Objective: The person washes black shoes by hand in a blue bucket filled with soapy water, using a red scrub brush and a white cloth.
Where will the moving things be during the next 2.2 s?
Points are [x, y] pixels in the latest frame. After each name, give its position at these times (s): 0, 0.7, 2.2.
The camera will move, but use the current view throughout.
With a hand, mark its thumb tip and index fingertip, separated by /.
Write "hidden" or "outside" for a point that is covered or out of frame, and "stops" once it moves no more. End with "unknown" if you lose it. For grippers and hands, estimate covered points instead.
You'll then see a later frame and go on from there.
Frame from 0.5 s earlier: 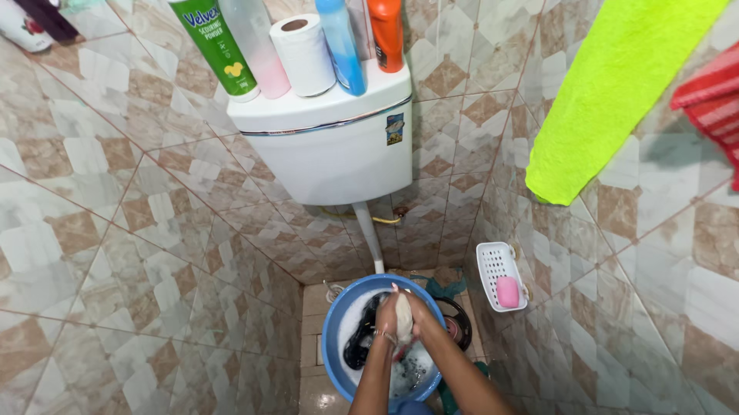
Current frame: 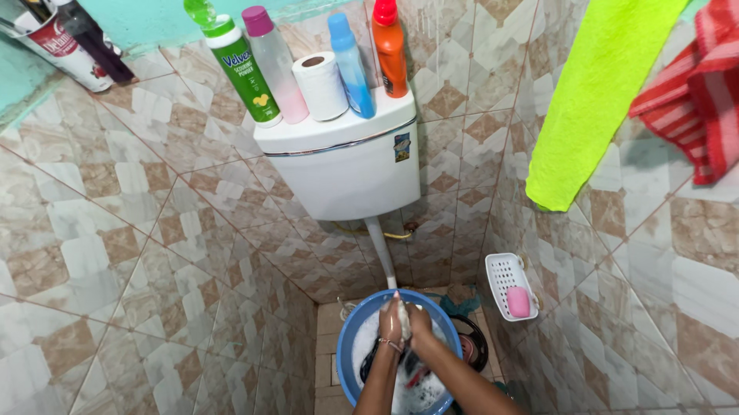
cream soap bar: [403, 319] [401, 321] [551, 296]
black shoe: [372, 355] [372, 355] [370, 370]
left hand: [397, 295]/[405, 304] [394, 286]/[403, 288] [352, 388]/[349, 376]
right hand: [407, 298]/[399, 304] [414, 302]/[416, 304] [396, 380]/[400, 361]

